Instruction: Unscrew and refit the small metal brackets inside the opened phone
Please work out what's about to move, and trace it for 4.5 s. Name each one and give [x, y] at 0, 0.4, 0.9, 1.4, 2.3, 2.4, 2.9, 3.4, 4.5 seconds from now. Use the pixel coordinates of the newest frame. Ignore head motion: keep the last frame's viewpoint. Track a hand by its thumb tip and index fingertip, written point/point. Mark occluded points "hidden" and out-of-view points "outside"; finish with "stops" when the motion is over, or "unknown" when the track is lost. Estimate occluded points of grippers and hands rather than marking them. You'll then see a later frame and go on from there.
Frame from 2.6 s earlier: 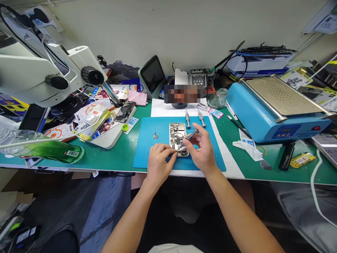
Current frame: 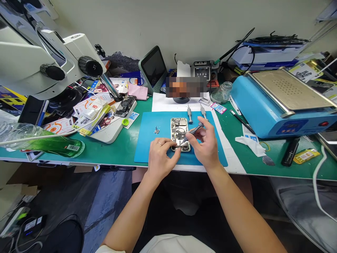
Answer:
grey precision screwdriver with dark grip: [191, 134] [191, 133] [192, 129] [193, 126] [189, 129] [186, 130] [179, 134] [179, 134] [177, 134]
left hand: [177, 146]/[177, 145] [165, 145]/[168, 144] [169, 141]/[169, 145] [169, 142]/[170, 145] [168, 145]/[170, 145] stops
right hand: [186, 133]/[195, 117] [187, 133]/[195, 116] [187, 130]/[195, 113] [189, 127]/[196, 112] [184, 131]/[191, 114] [182, 133]/[188, 117] [176, 138]/[178, 122] [175, 137]/[177, 121] [174, 139]/[174, 124]

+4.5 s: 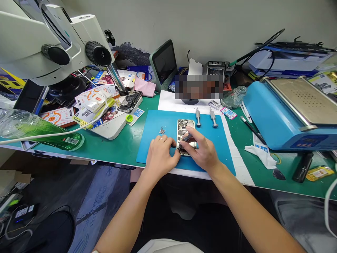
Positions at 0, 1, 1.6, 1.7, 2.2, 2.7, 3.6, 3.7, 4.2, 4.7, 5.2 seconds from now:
grey precision screwdriver with dark grip: [186, 138] [198, 133] [197, 133] [197, 132] [196, 131] [197, 132] stops
left hand: [175, 148]/[174, 148] [179, 148]/[180, 147] [181, 149]/[184, 143] [181, 149]/[183, 143] [181, 147]/[182, 148] [180, 147]/[182, 149] stops
right hand: [182, 142]/[186, 127] [195, 134]/[205, 116] [194, 131]/[202, 116] [194, 132]/[202, 116] [192, 133]/[200, 117] [192, 133]/[200, 117] [191, 133]/[198, 117] [192, 133]/[199, 117] [190, 134]/[197, 118] stops

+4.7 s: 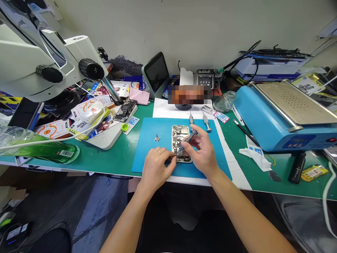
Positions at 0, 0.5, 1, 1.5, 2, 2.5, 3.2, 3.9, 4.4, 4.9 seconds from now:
grey precision screwdriver with dark grip: [187, 140] [188, 140] [186, 141] [186, 139] [186, 139] [186, 139] [187, 139] [183, 144] stops
left hand: [174, 155]/[175, 158] [173, 155]/[175, 157] [172, 155]/[174, 156] [173, 155]/[175, 156] [172, 154]/[174, 156] [173, 155]/[174, 156] [174, 156]/[175, 153] [170, 154]/[170, 153] stops
right hand: [182, 142]/[187, 125] [182, 141]/[189, 124] [181, 141]/[188, 123] [181, 141]/[188, 123] [181, 141]/[188, 123] [181, 142]/[187, 124] [182, 140]/[189, 124] [178, 147]/[182, 130] [174, 148]/[176, 133] [175, 148]/[180, 132]

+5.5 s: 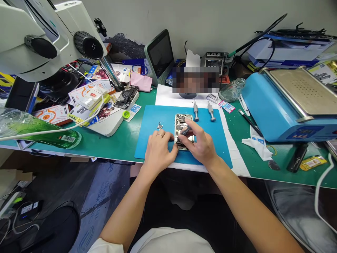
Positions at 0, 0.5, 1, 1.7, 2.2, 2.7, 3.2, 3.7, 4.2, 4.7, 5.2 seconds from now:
right hand: [179, 135]/[186, 118] [178, 136]/[182, 121] [179, 138]/[180, 121] [181, 138]/[177, 125] [177, 138]/[178, 123] [179, 139]/[175, 126] stops

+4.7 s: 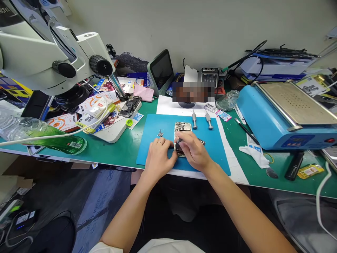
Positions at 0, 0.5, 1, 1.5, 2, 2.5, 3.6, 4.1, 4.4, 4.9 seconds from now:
grey precision screwdriver with dark grip: [178, 142] [179, 142] [178, 143] [178, 144] [178, 143] [178, 142] [178, 143] [181, 141] [189, 140] [195, 138]
right hand: [181, 143]/[174, 133] [180, 144]/[174, 134] [179, 146]/[173, 137] [179, 146]/[173, 137] [177, 146]/[173, 137] [177, 146]/[174, 137] [177, 146]/[173, 137] [179, 146]/[178, 132] [186, 142]/[190, 127] [193, 138]/[198, 124]

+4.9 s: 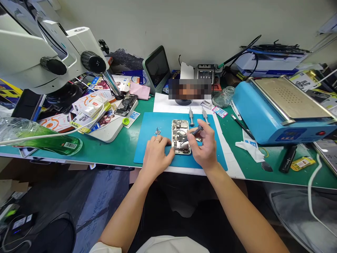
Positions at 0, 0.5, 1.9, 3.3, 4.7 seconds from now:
grey precision screwdriver with dark grip: [192, 134] [230, 130] [212, 119] stops
silver precision screwdriver: [205, 115] [205, 115] [205, 115] [221, 147] [193, 138]
right hand: [190, 135]/[195, 120] [222, 131]/[231, 122] [203, 124]/[203, 120] [225, 140]/[218, 141] [186, 137]/[194, 128]

